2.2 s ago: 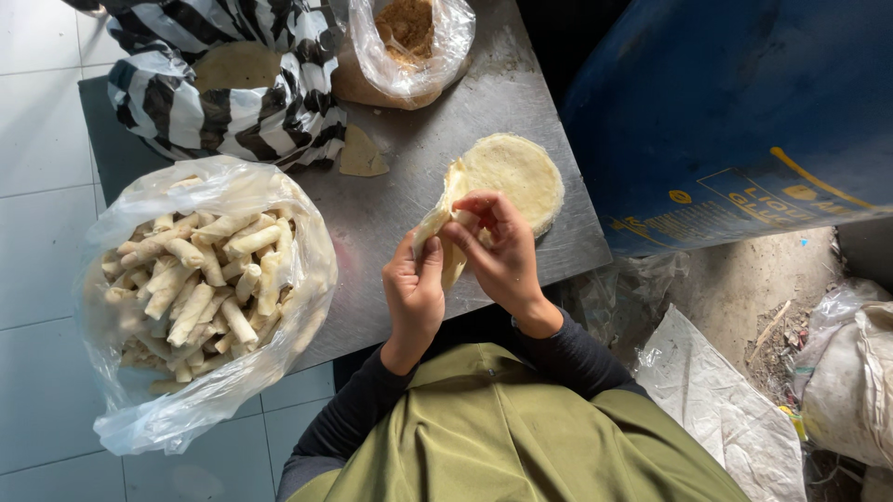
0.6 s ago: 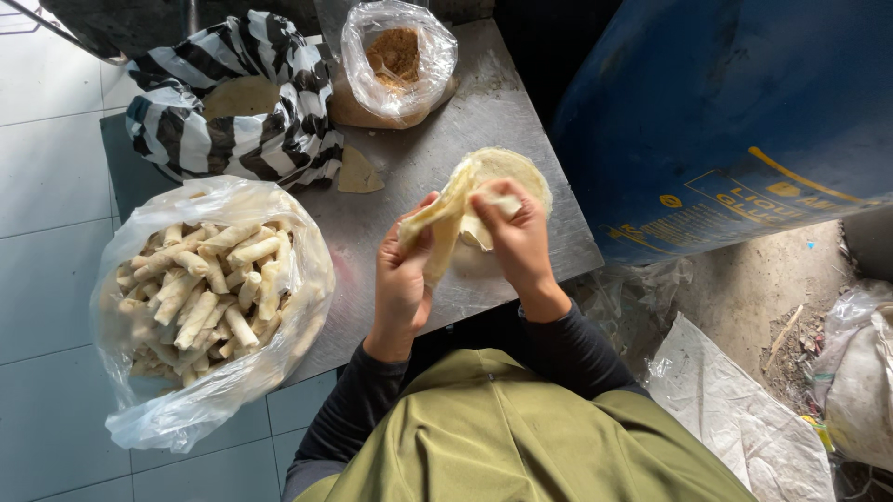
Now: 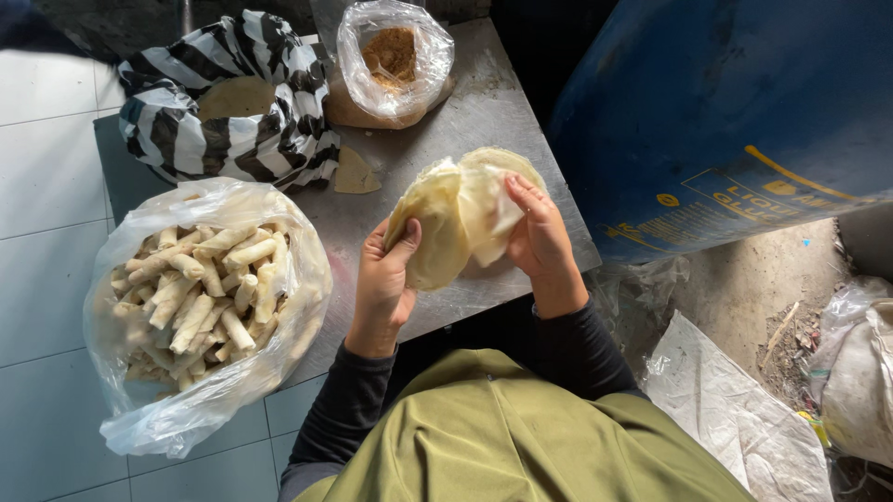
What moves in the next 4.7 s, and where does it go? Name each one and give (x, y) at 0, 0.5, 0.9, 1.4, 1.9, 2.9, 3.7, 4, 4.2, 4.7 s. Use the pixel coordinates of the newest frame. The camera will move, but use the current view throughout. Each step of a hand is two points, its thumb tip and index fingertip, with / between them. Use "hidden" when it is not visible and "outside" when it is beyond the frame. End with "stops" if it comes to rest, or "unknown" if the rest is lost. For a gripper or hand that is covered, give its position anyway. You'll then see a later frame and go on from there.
thin bunch of round pastry wrappers: (426, 230) (402, 204) (376, 207) (390, 214) (386, 220) (393, 218) (403, 213) (417, 226) stops
single round pastry wrapper: (488, 212) (497, 199) (543, 129) (483, 182) (515, 91) (485, 200) (471, 184) stops
single round pastry wrapper: hidden hidden hidden hidden hidden hidden hidden (438, 211) (447, 223) (510, 150)
left hand: (412, 225)/(421, 212) (358, 217)/(385, 192) (337, 222)/(345, 195) (353, 224)/(363, 200) (351, 229)/(363, 207) (357, 227)/(367, 204) (347, 255)/(404, 202) (405, 233)/(401, 209) (413, 235)/(410, 209) (379, 242)/(381, 223)
right hand: (512, 184)/(496, 175) (539, 173)/(509, 169) (550, 125)/(549, 117) (494, 204)/(496, 199) (517, 117)/(512, 112) (462, 185)/(454, 178) (420, 244)/(417, 234) (464, 187)/(449, 185) (448, 209)/(441, 197) (538, 90)/(531, 100)

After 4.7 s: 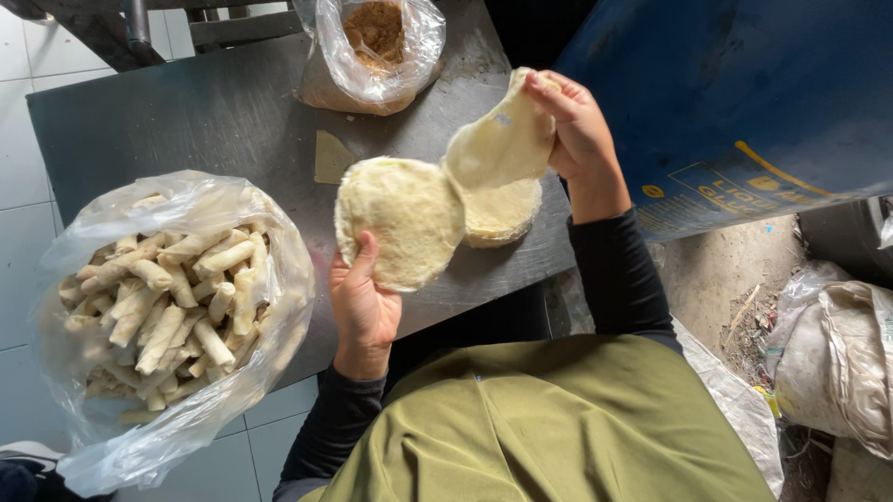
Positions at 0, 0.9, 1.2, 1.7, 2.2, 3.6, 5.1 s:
thin bunch of round pastry wrappers: (399, 222) (381, 225) (394, 219) (417, 228) (418, 225) (431, 234) (356, 226)
single round pastry wrapper: (502, 139) (484, 187) stops
single round pastry wrapper: hidden hidden hidden hidden hidden (451, 232) (558, 129)
left hand: (365, 237)/(367, 216) (366, 239)/(362, 213) (357, 234)/(380, 207) (398, 235)/(409, 224) (410, 241)/(417, 231) (418, 243)/(424, 227) (326, 252)/(328, 222)
right hand: (533, 76)/(525, 87) (474, 225)/(475, 216) (457, 240)/(466, 214) (414, 264)/(427, 224) (433, 260)/(443, 228) (450, 226)/(450, 215) (559, 105)/(548, 110)

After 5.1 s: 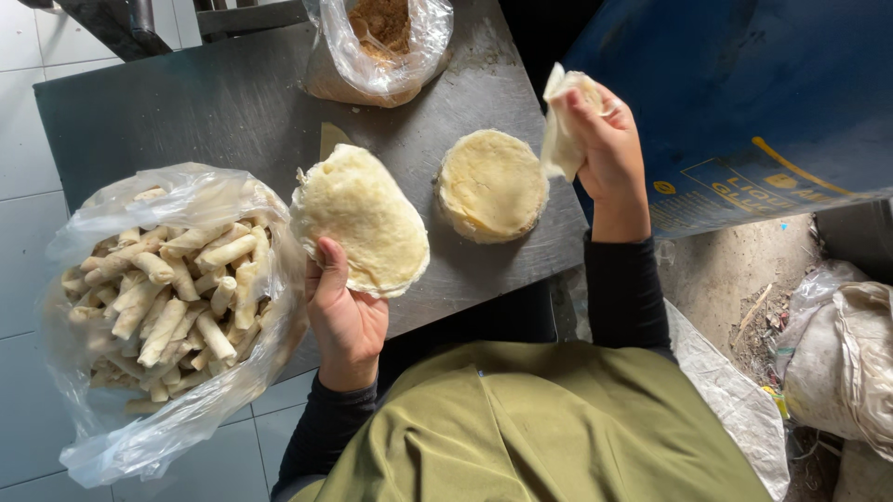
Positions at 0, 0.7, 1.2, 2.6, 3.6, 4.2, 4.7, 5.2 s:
thin bunch of round pastry wrappers: (360, 220) (381, 216) (419, 227) (434, 242) (442, 229) (414, 230) (421, 234) (437, 229)
single round pastry wrapper: (567, 123) (489, 178) stops
single round pastry wrapper: hidden hidden hidden hidden hidden (441, 226) (454, 221) (467, 215)
left hand: (329, 245)/(332, 216) (350, 233)/(362, 205) (398, 230)/(411, 215) (434, 241)/(438, 234) (425, 248)/(431, 217) (395, 226)/(411, 210) (397, 233)/(406, 206) (450, 274)/(437, 208)
right hand: (568, 98)/(557, 103) (470, 236)/(472, 200) (427, 240)/(432, 207) (455, 232)/(447, 227) (444, 233)/(447, 218) (453, 216)/(442, 202) (470, 203)/(472, 196) (486, 198)/(475, 184)

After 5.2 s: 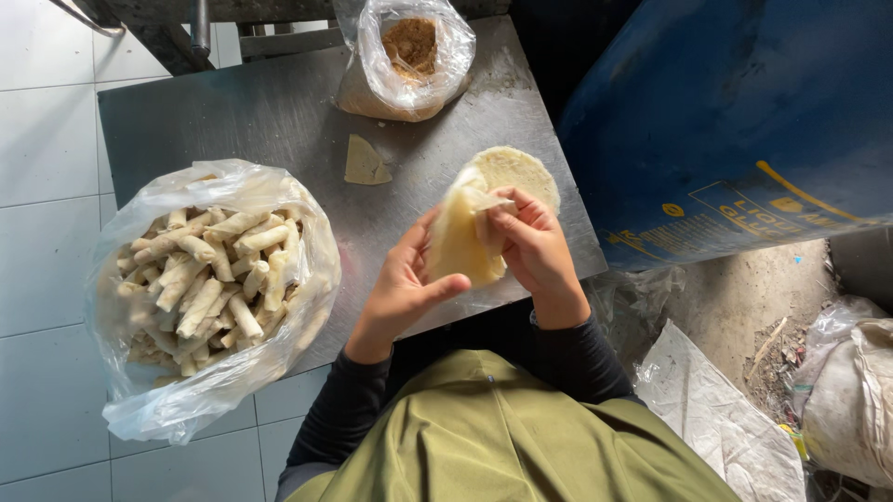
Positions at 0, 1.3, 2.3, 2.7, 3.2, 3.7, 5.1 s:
thin bunch of round pastry wrappers: (452, 234) (390, 214) (406, 220) (419, 212) (439, 218) (440, 221) (445, 229)
single round pastry wrapper: (481, 223) (548, 179) (504, 181) (494, 184) stops
left hand: (464, 276)/(453, 215) (345, 225)/(362, 198) (374, 223)/(390, 205) (387, 225)/(423, 205) (445, 252)/(435, 236) (440, 250)/(436, 238) (437, 239)/(444, 210)
right hand: (500, 208)/(490, 195) (594, 141)/(574, 144) (477, 237)/(482, 222) (435, 262)/(437, 245) (453, 243)/(447, 239) (461, 237)/(454, 235) (496, 203)/(485, 196)

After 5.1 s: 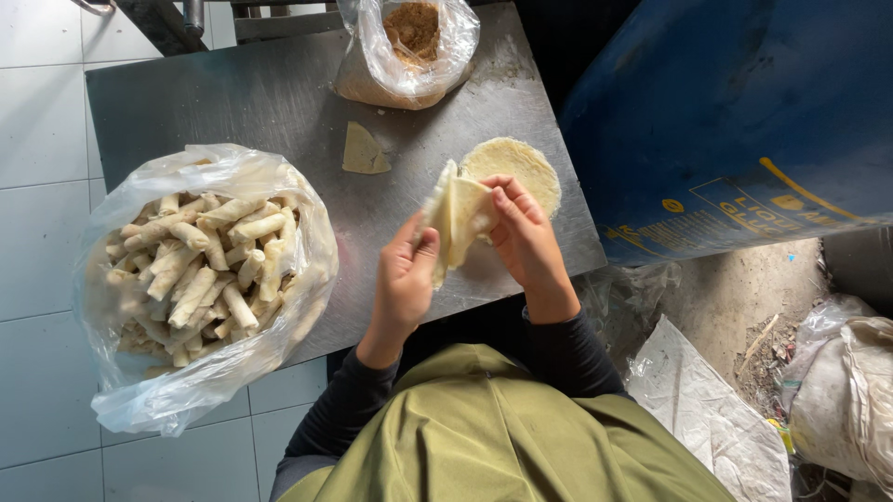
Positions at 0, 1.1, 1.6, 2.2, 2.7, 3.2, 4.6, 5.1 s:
thin bunch of round pastry wrappers: (445, 220) (409, 206) (385, 214) (418, 223) (451, 219) (454, 225) (448, 246) (447, 251)
single round pastry wrapper: (470, 213) (538, 180) (506, 186) stops
left hand: (437, 230)/(444, 202) (356, 215)/(370, 205) (363, 220)/(375, 206) (383, 221)/(404, 204) (455, 238)/(440, 202) (446, 233)/(447, 211) (430, 225)/(434, 216) (434, 226)/(431, 217)
right hand: (497, 195)/(486, 188) (589, 146)/(567, 145) (484, 203)/(484, 195) (466, 251)/(468, 220) (455, 249)/(451, 232) (461, 246)/(462, 232) (477, 213)/(466, 220) (460, 228)/(464, 202)

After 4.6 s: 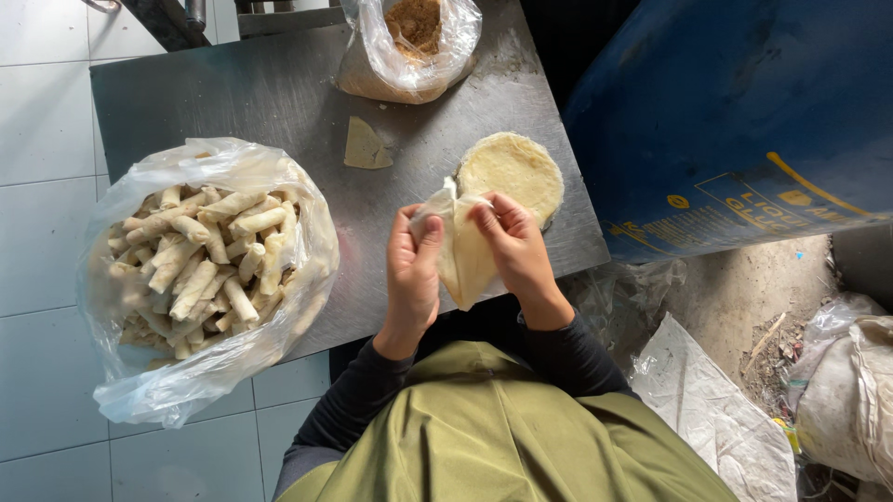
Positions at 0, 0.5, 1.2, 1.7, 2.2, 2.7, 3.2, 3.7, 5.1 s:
thin bunch of round pastry wrappers: (449, 241) (449, 246) (436, 218) (440, 255) (425, 244) (416, 235) (386, 242) (401, 243) (449, 220)
single round pastry wrapper: (472, 244) (469, 249) (460, 248) (454, 248) (451, 236) (475, 246) (590, 119) (507, 183) (511, 180)
left hand: (431, 220)/(435, 211) (435, 221)/(432, 212) (415, 234)/(425, 211) (412, 234)/(428, 208) (395, 220)/(394, 185) (380, 218)/(381, 183) (352, 224)/(346, 186) (365, 228)/(362, 194) (449, 234)/(450, 206)
right hand: (479, 208)/(469, 215) (462, 223)/(466, 197) (466, 223)/(462, 195) (448, 235)/(457, 209) (466, 222)/(474, 217) (485, 206)/(477, 208) (590, 112)/(579, 116) (483, 200)/(483, 190) (450, 256)/(458, 217)

